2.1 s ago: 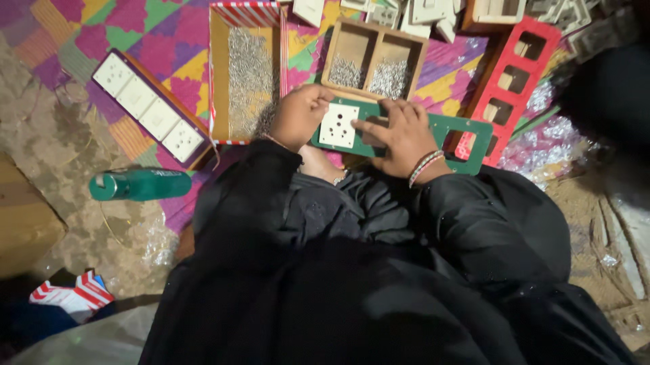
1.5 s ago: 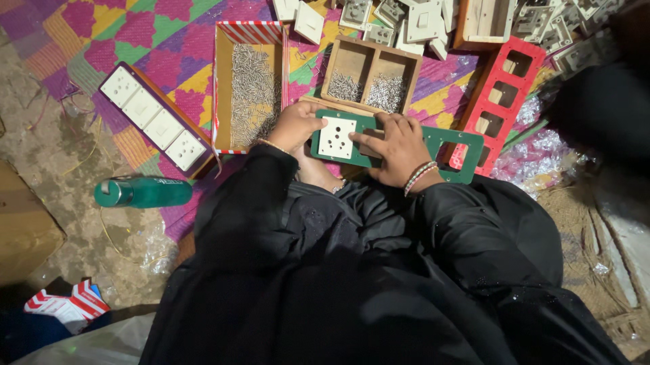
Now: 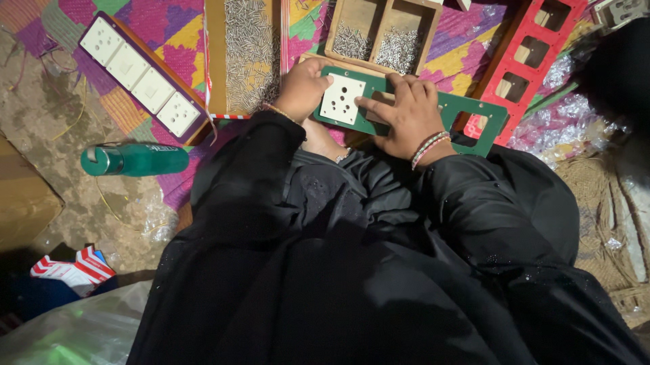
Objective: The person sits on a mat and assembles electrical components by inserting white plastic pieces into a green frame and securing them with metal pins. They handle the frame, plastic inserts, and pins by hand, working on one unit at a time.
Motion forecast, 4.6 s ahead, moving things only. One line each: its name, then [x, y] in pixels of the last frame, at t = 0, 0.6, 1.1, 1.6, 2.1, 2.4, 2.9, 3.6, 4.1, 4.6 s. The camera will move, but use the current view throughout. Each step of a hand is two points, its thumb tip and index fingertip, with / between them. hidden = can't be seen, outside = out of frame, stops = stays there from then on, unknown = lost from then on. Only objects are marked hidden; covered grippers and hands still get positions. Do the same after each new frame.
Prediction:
green frame with white socket: [408, 113] [406, 109] [417, 106] [420, 103] [420, 98] [421, 99] [419, 99] [419, 96] [419, 96] [416, 104]
left hand: [332, 78]/[335, 67] [316, 72]/[316, 65] [268, 92]/[260, 90] [260, 67]/[255, 67] [329, 78]/[328, 73] [334, 80]/[333, 79] [337, 88]/[330, 77] [339, 85]/[338, 75] [338, 83]/[338, 75] [264, 77]/[259, 72]
right hand: [374, 136]/[358, 100] [376, 136]/[360, 96] [383, 129]/[382, 76] [381, 128]/[383, 73] [381, 123]/[384, 69] [381, 123]/[384, 69] [383, 123]/[382, 72] [382, 121]/[377, 75] [383, 122]/[375, 75] [382, 127]/[380, 71]

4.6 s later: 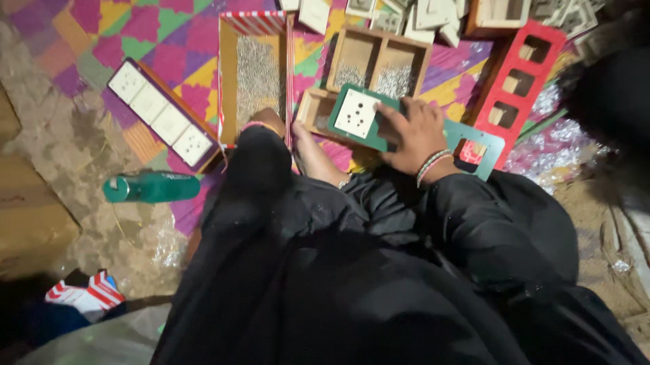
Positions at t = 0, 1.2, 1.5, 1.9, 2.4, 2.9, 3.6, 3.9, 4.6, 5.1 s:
left hand: [275, 114]/[270, 109] [359, 110]/[355, 106] [362, 115]/[360, 113] [361, 119]/[361, 117] [356, 128]/[356, 115] [347, 111]/[346, 99] [273, 119]/[270, 116] [285, 95]/[282, 95] [361, 119]/[359, 115] [367, 127]/[366, 126]
right hand: [385, 155]/[380, 105] [380, 163]/[371, 124] [380, 162]/[370, 124] [380, 162]/[369, 124] [384, 166]/[363, 133] [385, 165]/[365, 128] [390, 156]/[386, 107] [389, 154]/[389, 104] [387, 151]/[389, 103] [389, 147]/[393, 99]

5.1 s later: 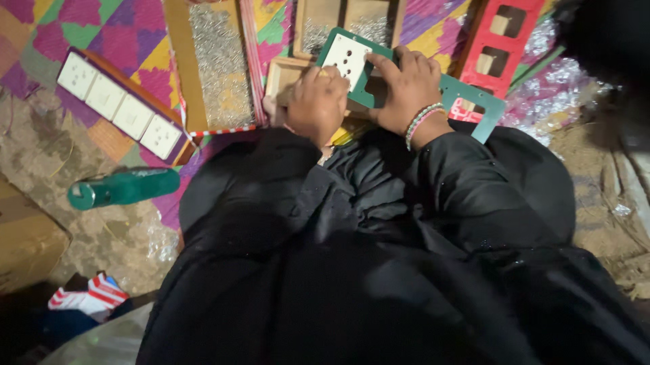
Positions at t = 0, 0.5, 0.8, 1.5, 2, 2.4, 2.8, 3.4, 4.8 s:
green frame with white socket: [408, 85] [412, 78] [407, 78] [407, 56] [372, 65] [350, 95] [376, 129] [385, 134] [443, 119]
left hand: [344, 91]/[344, 90] [348, 101]/[355, 72] [352, 89]/[355, 67] [353, 84]/[348, 80] [348, 76]/[354, 74] [327, 79]/[338, 75] [367, 108]/[371, 96] [381, 131]/[377, 102] [335, 118]/[336, 116]
right hand: [371, 112]/[370, 57] [377, 103]/[377, 49] [375, 104]/[379, 50] [373, 81]/[416, 9] [354, 93]/[387, 22] [356, 93]/[379, 29] [355, 89]/[367, 37] [362, 83]/[378, 40] [450, 51]/[466, 13]

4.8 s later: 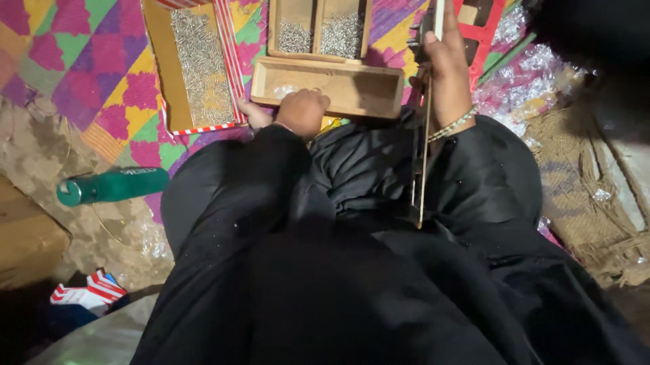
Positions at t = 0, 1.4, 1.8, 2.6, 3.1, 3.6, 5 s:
green frame with white socket: [427, 112] [410, 122] [411, 123] [383, 141] stops
left hand: [319, 112]/[321, 110] [347, 35]/[350, 31] [347, 27]/[348, 28] [334, 59]/[332, 58] [335, 61]/[335, 60] [337, 61]/[336, 60] [333, 64]/[329, 64]
right hand: [431, 41]/[447, 1] [402, 39]/[416, 4] [398, 43]/[400, 11] [361, 74]/[346, 56] [363, 75]/[346, 57] [363, 75]/[345, 57] [357, 81]/[346, 60]

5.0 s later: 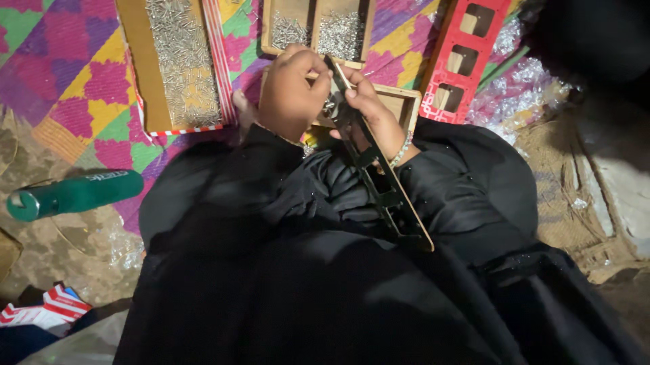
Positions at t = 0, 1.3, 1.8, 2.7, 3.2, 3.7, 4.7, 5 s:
green frame with white socket: [375, 155] [376, 156] [376, 157] [421, 117] [423, 116] [416, 117] [398, 131] [400, 130]
left hand: [326, 73]/[322, 73] [314, 79]/[326, 76] [320, 84]/[330, 81] [326, 57]/[322, 55] [339, 37]/[340, 36] [329, 43]/[327, 46] [328, 73]/[323, 69] [329, 76]/[326, 69]
right hand: [350, 92]/[338, 68] [350, 93]/[339, 69] [349, 94]/[340, 69] [437, 31]/[424, 4] [441, 29]/outside [424, 34]/[389, 22] [409, 56]/[359, 57] [409, 56]/[360, 56]

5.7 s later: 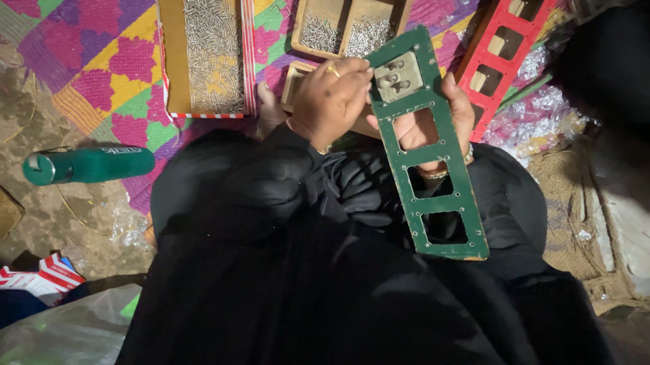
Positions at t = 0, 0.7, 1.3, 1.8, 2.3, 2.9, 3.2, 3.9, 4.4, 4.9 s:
right hand: [452, 76]/[400, 68] [444, 81]/[388, 73] [444, 82]/[387, 72] [444, 84]/[399, 64] [445, 85]/[406, 57] [442, 84]/[391, 68] stops

